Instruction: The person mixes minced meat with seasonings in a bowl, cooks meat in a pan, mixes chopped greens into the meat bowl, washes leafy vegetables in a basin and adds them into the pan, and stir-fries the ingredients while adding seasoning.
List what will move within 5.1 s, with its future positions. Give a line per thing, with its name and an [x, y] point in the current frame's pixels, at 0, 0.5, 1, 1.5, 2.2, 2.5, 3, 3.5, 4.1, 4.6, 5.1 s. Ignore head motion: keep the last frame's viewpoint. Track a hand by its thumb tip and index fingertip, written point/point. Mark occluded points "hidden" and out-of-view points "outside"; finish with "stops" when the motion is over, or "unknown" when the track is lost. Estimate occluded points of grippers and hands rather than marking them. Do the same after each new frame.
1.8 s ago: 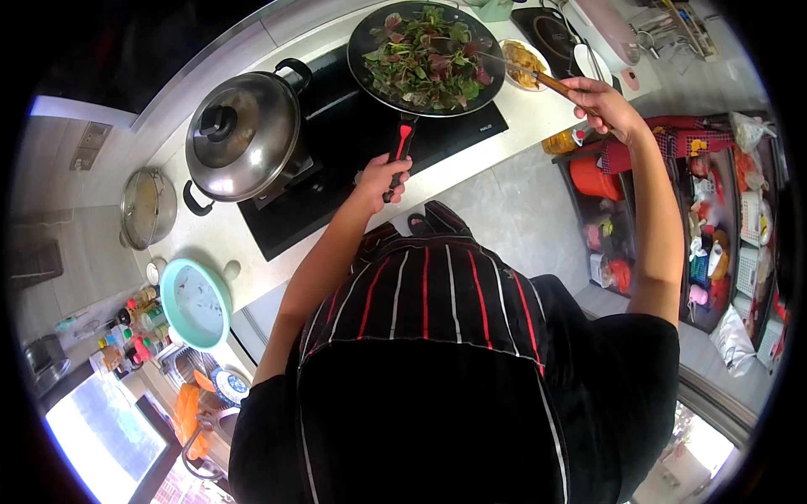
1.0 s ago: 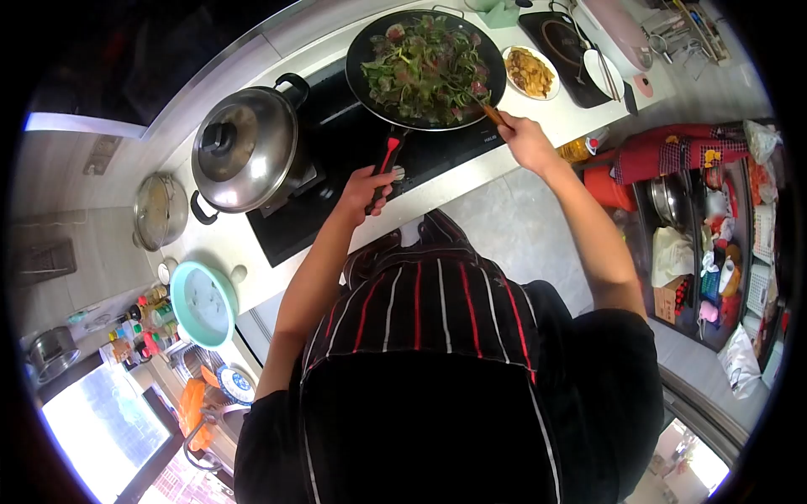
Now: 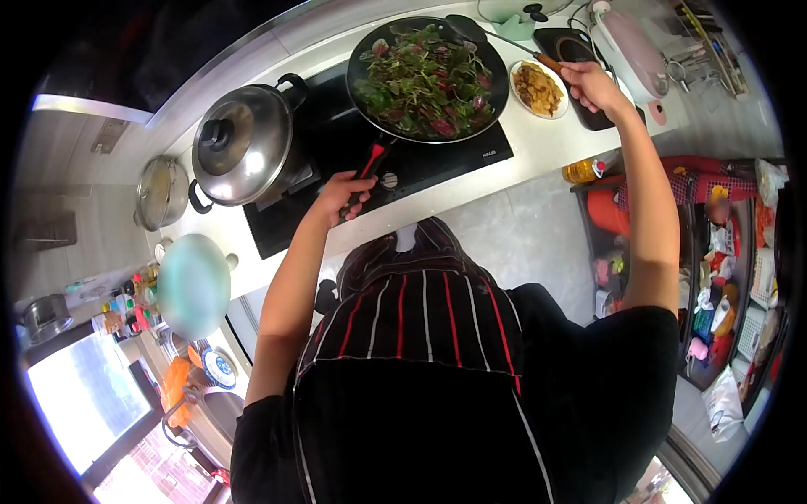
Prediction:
metal spatula with wooden handle: [517, 47] [491, 79] [477, 100] [471, 112] [484, 47] [467, 66] [485, 99] [482, 101] [495, 56] [496, 83] [481, 98]
right hand: [561, 71]/[555, 74] [543, 95]/[534, 91] [524, 123]/[520, 112] [510, 136]/[507, 123] [520, 53]/[521, 63] [516, 74]/[510, 70] [541, 110]/[534, 102] [519, 124]/[521, 115] [529, 68]/[531, 78] [544, 96]/[536, 85] [518, 117]/[516, 104]

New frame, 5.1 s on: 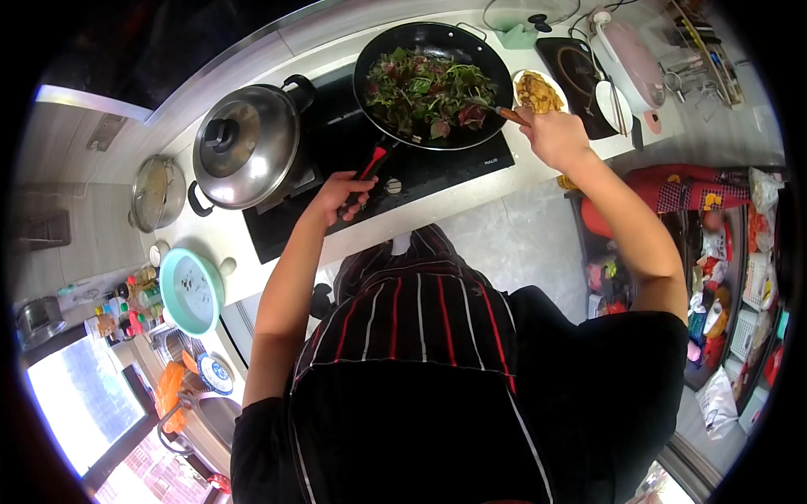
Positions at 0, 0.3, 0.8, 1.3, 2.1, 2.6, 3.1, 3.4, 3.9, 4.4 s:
metal spatula with wooden handle: [492, 108] [500, 65] [480, 113] [500, 116] [505, 45] [489, 75] [493, 97] [493, 118] [506, 97] [492, 112]
left hand: [372, 183]/[375, 182] [374, 184]/[376, 184] [374, 184]/[377, 183] [374, 184]/[377, 183] [375, 184]/[377, 184] [373, 185]/[376, 183] [374, 184]/[377, 182] [374, 184]/[378, 182] [385, 189]/[386, 188] [401, 192]/[398, 195]
right hand: [527, 129]/[525, 116] [551, 97]/[546, 81] [514, 137]/[508, 118] [551, 142]/[543, 124] [541, 54]/[543, 62] [543, 74]/[531, 64] [533, 111]/[527, 99] [534, 143]/[531, 126] [548, 132]/[541, 111] [519, 139]/[517, 122]

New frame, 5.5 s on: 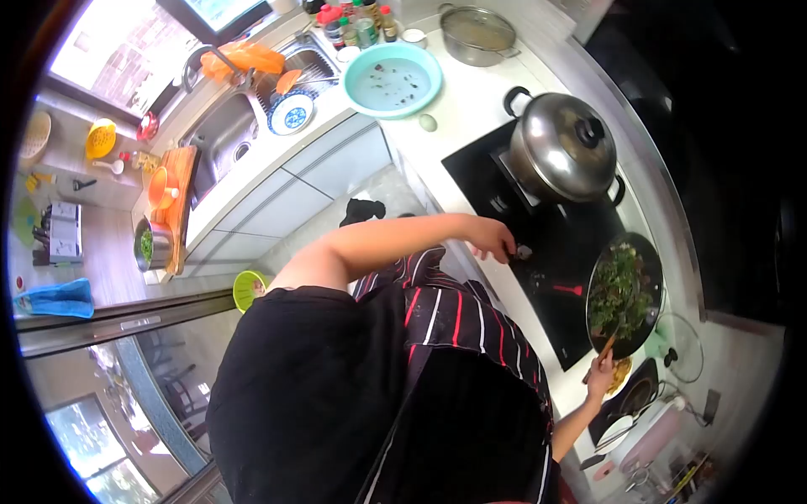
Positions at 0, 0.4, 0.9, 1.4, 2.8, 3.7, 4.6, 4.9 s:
small white seasoning cup: [348, 57] [348, 57] [350, 54] [347, 26] [627, 272] [361, 38] [350, 52] [352, 53]
white seasoning cup with dark rim: [414, 38] [414, 38] [414, 38] [414, 38] [414, 38] [414, 38] [408, 25] [403, 16]
small white plastic spoon: hidden [335, 50] [352, 64] [348, 37] [656, 313] [377, 32] [359, 38] [355, 4]
small white plastic spoon: hidden [420, 38] [420, 38] [420, 38] [420, 38] [420, 38] [413, 26] [410, 21]
left hand: [504, 261]/[509, 255] [331, 80]/[338, 64] [351, 66]/[348, 46] [347, 41]/[349, 16] [614, 290]/[637, 260] [369, 50]/[360, 23] [346, 58]/[342, 38] [392, 19]/outside
right hand: [598, 362]/[612, 351] [662, 337]/[679, 334] [582, 103]/[606, 89] [375, 58]/[410, 33] [664, 324]/[655, 329] [456, 76]/[454, 63] [400, 25]/[413, 11] [398, 11]/outside

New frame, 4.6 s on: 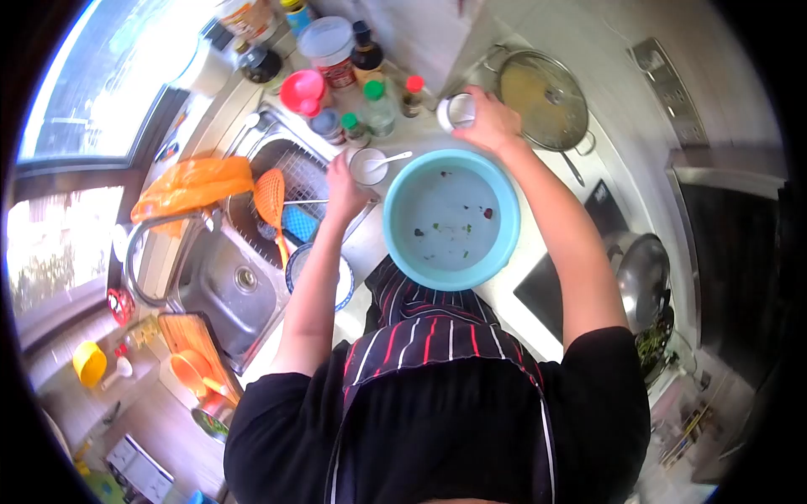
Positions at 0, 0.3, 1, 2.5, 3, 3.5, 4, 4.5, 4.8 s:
white seasoning cup with dark rim: [458, 112] [502, 172] [643, 364] [640, 372] [643, 353] [645, 361] [644, 364] [633, 364] [583, 292]
small white plastic spoon: [390, 159] [422, 170] hidden hidden hidden hidden hidden hidden hidden
small white plastic spoon: [500, 162] [513, 180] [647, 391] [673, 384] [670, 360] [665, 371] [663, 373] [638, 377] [610, 295]
left hand: [370, 186]/[350, 149] [508, 220]/[504, 147] [636, 391]/[669, 367] [634, 397]/[657, 374] [638, 384]/[660, 358] [639, 390]/[662, 366] [637, 392]/[661, 370] [625, 394]/[651, 361] [593, 341]/[604, 283]
right hand: [461, 134]/[472, 94] [523, 208]/[529, 144] [654, 411]/[656, 408] [677, 414]/[673, 411] [681, 386]/[676, 381] [675, 394]/[670, 390] [672, 397]/[668, 393] [658, 398]/[653, 387] [641, 364]/[642, 344]

